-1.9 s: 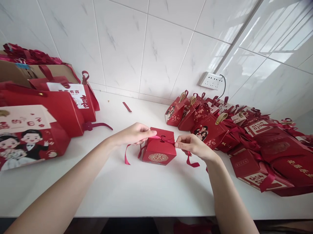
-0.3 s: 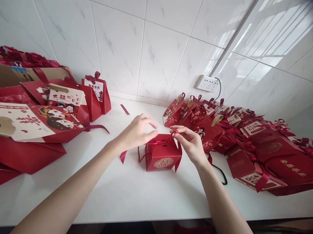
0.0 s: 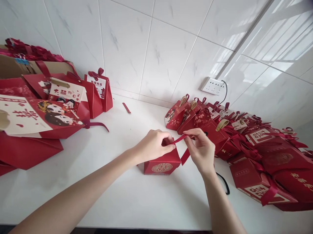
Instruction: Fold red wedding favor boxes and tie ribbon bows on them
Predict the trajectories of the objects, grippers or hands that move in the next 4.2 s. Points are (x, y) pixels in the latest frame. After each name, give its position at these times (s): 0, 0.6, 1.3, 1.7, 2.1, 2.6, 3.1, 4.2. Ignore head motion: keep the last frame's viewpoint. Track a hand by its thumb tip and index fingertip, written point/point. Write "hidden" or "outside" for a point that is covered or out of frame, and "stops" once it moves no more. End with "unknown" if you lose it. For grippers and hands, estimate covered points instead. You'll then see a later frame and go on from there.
red satin ribbon: (177, 140) (179, 141) (177, 145) (179, 141) (178, 141) (182, 151) (175, 145) (159, 146)
left hand: (178, 146)/(175, 148) (174, 148)/(169, 149) (174, 149)/(170, 150) (177, 145)/(176, 142) (177, 142)/(176, 149) (177, 153)/(175, 153) (178, 149)/(171, 150) (159, 140)/(156, 137)
right hand: (186, 135)/(184, 134) (192, 135)/(190, 137) (182, 143)/(181, 146) (188, 139)/(191, 147) (180, 141)/(183, 143) (187, 141)/(193, 152) (181, 143)/(181, 147) (167, 151)/(165, 150)

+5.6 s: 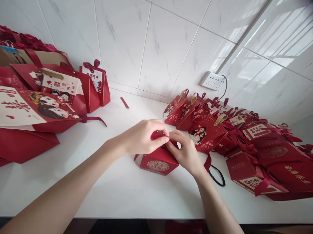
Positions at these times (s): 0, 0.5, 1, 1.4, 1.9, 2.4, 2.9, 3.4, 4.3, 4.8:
small red favor box with gold emblem: (159, 159) (159, 160) (160, 157) (161, 153) (161, 155) (165, 175) (158, 169) (157, 147) stops
red satin ribbon: (159, 136) (162, 139) (161, 134) (165, 138) (162, 139) (161, 149) (166, 160) (154, 142) (156, 142) (156, 139)
left hand: (168, 138)/(167, 143) (163, 132)/(161, 133) (167, 139)/(160, 142) (159, 135)/(160, 133) (159, 130)/(163, 131) (164, 157)/(163, 145) (164, 151)/(158, 138) (154, 135)/(155, 135) (158, 135)/(157, 137) (159, 130)/(154, 135)
right hand: (166, 140)/(161, 144) (165, 141)/(161, 146) (169, 138)/(167, 142) (177, 136)/(178, 142) (182, 139)/(181, 139) (170, 152)/(165, 155) (163, 145)/(159, 150) (160, 134)/(159, 139) (163, 136)/(163, 139) (163, 134)/(164, 137)

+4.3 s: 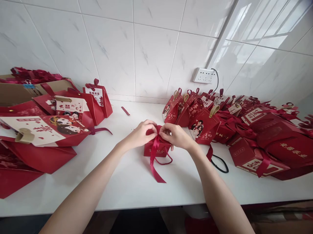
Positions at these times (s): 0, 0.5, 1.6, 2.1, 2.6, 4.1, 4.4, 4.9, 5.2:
red satin ribbon: (156, 141) (156, 138) (156, 137) (143, 126) (142, 124) (158, 98) (157, 98) (157, 102) (173, 117)
left hand: (157, 135)/(157, 137) (157, 130)/(154, 135) (156, 132)/(151, 134) (134, 114)/(135, 119) (121, 105)/(121, 106) (161, 94)/(160, 110) (158, 88)/(158, 104) (161, 95)/(156, 110) (161, 112)/(166, 115)
right hand: (162, 135)/(162, 138) (161, 133)/(163, 136) (161, 133)/(161, 133) (185, 117)/(184, 122) (187, 111)/(183, 112) (158, 101)/(164, 108) (164, 97)/(165, 100) (160, 108)/(162, 100) (169, 114)/(166, 114)

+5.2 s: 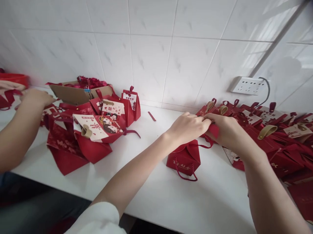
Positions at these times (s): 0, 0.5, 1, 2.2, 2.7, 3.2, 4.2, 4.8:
red satin ribbon: (211, 131) (222, 131) (223, 130) (201, 144) (202, 144) (204, 140) (198, 128) (194, 124)
left hand: (197, 124)/(201, 127) (197, 124)/(204, 131) (198, 124)/(206, 132) (195, 128)/(197, 135) (196, 127)/(199, 134) (194, 129)/(198, 134) (196, 121)/(193, 131) (198, 118)/(186, 125)
right hand: (207, 128)/(202, 127) (209, 133)/(206, 130) (210, 134)/(206, 130) (168, 216)/(145, 183) unknown

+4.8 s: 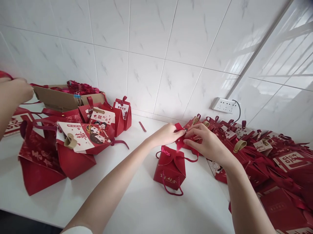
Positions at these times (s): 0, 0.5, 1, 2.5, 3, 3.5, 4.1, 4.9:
red satin ribbon: (181, 137) (178, 133) (172, 136) (178, 137) (175, 152) (174, 155) stops
left hand: (185, 132)/(174, 138) (184, 134)/(180, 141) (173, 138)/(167, 139) (157, 128)/(152, 132) (141, 143)/(140, 140) (137, 143)/(135, 139) (169, 158)/(159, 153) (159, 156)/(153, 154)
right hand: (185, 138)/(186, 139) (182, 136)/(179, 132) (178, 136)/(177, 137) (206, 148)/(204, 150) unknown

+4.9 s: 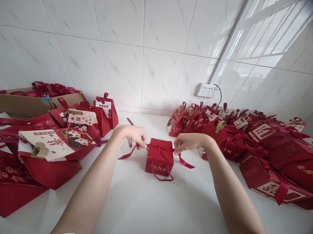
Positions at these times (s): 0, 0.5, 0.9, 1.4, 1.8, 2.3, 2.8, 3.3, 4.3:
red satin ribbon: (160, 148) (161, 149) (161, 149) (162, 150) (162, 150) (163, 150) (163, 150) (162, 149) (163, 130)
left hand: (147, 150)/(142, 149) (145, 151)/(140, 151) (150, 155)/(146, 156) (151, 152)/(148, 157) (150, 153)/(146, 159) (149, 152)/(148, 158) (153, 149)/(147, 157) (152, 148)/(150, 150) (159, 123)/(168, 121)
right hand: (175, 154)/(182, 154) (175, 155)/(180, 155) (172, 157)/(176, 162) (175, 156)/(179, 162) (173, 159)/(177, 165) (178, 147)/(177, 155) (180, 153)/(180, 155) (166, 145)/(165, 146) (172, 125)/(168, 123)

